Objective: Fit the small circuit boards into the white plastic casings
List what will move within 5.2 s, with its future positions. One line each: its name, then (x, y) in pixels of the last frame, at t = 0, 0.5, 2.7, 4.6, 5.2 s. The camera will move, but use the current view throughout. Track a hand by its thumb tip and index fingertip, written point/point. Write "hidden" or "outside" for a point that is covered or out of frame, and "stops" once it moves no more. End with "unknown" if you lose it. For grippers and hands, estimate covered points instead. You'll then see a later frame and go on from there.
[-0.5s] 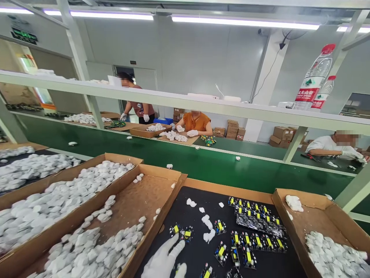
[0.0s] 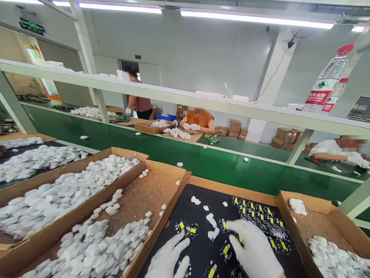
small circuit board with yellow transformer: (180, 227) (180, 227) (182, 226) (229, 260) (228, 265)
white plastic casing: (197, 202) (194, 203) hidden (235, 262) (234, 265)
right hand: (230, 236)/(222, 227) (196, 202)/(197, 203) unknown

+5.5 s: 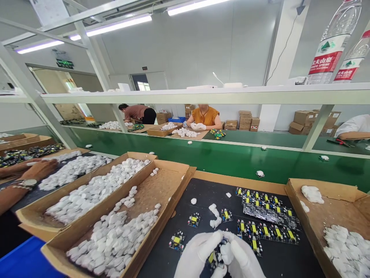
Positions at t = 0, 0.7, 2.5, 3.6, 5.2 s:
small circuit board with yellow transformer: (220, 249) (220, 254) (210, 257) (211, 245) hidden
white plastic casing: (227, 252) (227, 254) (218, 256) (217, 246) hidden
left hand: (215, 258)/(219, 235) (212, 263)/(222, 242) (220, 262)/(217, 241) (213, 263)/(210, 226) (180, 231)/(189, 223)
right hand: (231, 240)/(218, 234) (221, 248)/(217, 255) (220, 254)/(207, 247) (213, 239)/(215, 252) (213, 208)/(215, 207)

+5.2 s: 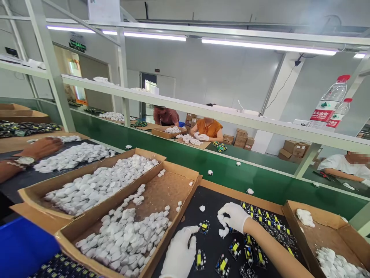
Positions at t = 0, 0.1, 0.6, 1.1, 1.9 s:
small circuit board with yellow transformer: (204, 226) (204, 226) (212, 229) (217, 236) hidden
white plastic casing: (221, 219) (222, 219) (222, 225) (224, 235) (206, 221)
left hand: (189, 237)/(197, 230) (191, 235)/(196, 226) (224, 228)/(223, 226) (219, 241)/(223, 241) (209, 221)/(212, 221)
right hand: (220, 218)/(221, 218) (219, 216)/(222, 218) (221, 225)/(221, 224) (229, 237)/(227, 233) (240, 226)/(236, 225)

